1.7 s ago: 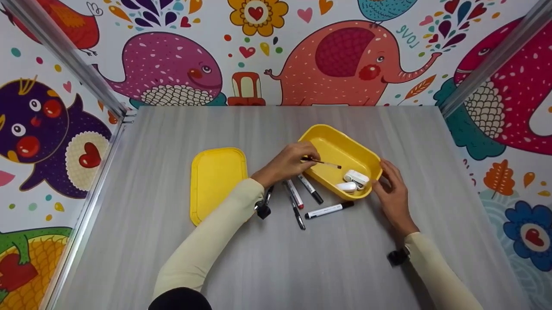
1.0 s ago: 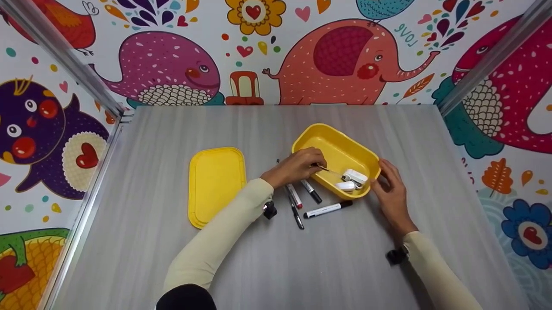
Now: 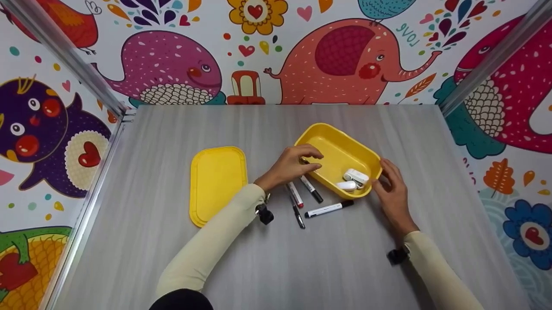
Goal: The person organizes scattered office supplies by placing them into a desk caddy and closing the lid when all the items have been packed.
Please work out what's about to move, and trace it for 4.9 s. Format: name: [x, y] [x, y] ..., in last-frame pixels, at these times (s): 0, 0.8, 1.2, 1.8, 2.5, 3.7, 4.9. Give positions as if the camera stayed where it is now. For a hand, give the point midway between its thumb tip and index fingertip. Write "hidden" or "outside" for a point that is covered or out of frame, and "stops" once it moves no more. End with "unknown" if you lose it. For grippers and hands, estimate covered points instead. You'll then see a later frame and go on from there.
white marker with black cap: [329, 208] [329, 208] [329, 208] [329, 208] [329, 208] [331, 209] [336, 198]
left hand: [322, 166] [304, 170] [308, 194] [325, 212] [330, 214] [331, 211] [331, 203]

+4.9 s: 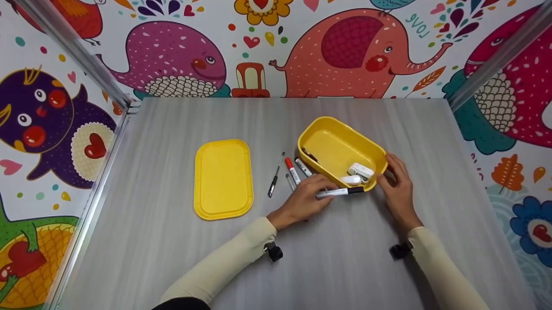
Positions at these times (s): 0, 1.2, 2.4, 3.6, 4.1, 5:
white marker with black cap: [340, 192] [341, 172] [339, 166] [334, 164] [331, 162] [323, 161]
left hand: [336, 197] [336, 176] [335, 167] [330, 165] [333, 161] [310, 153]

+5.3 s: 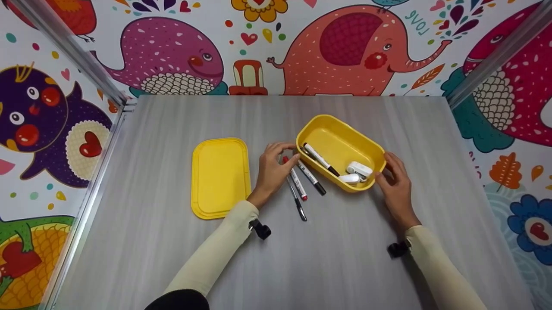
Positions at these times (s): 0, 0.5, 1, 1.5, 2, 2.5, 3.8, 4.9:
clear pen with black cap: hidden [276, 172] [276, 172] [276, 172] [276, 172] [277, 171] [279, 158] [312, 154]
left hand: [298, 155] [284, 168] [281, 174] [280, 174] [278, 175] [277, 177] [278, 166] [308, 162]

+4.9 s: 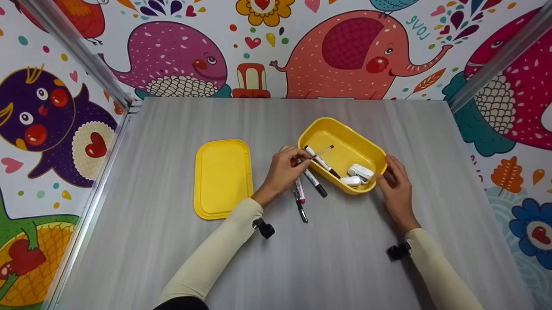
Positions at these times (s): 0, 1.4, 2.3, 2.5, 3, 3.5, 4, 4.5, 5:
clear pen with black cap: [314, 156] [338, 159] [339, 160] [337, 161] [335, 159] [330, 152] stops
left hand: [310, 163] [334, 164] [333, 161] [330, 161] [330, 158] [321, 150] [307, 149] [300, 170] [302, 196]

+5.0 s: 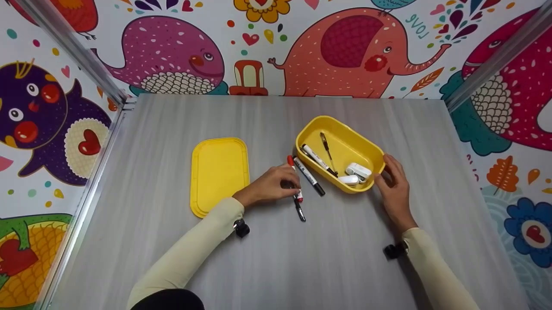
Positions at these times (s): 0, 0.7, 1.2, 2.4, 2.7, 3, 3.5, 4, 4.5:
pen with black grip and shiny cap: [295, 199] [294, 198] [293, 199] [302, 197] [304, 195] [308, 190] [313, 184] [323, 179] [331, 174]
left hand: [299, 194] [296, 203] [292, 200] [299, 201] [300, 200] [304, 196] [311, 190] [320, 184] [328, 180]

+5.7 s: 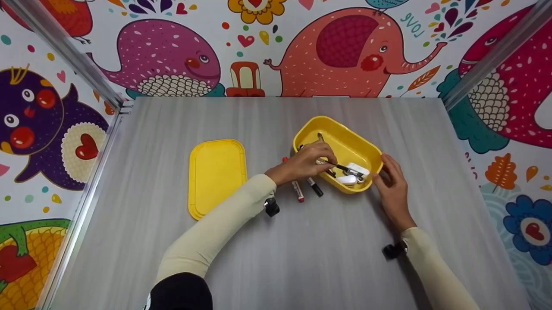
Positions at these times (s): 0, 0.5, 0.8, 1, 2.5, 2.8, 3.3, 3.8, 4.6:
pen with black grip and shiny cap: [339, 166] [340, 164] [341, 161] [341, 160] [326, 161] stops
left hand: [335, 170] [335, 166] [336, 162] [337, 161] [332, 156] [328, 158] [322, 155] [317, 156] [307, 171]

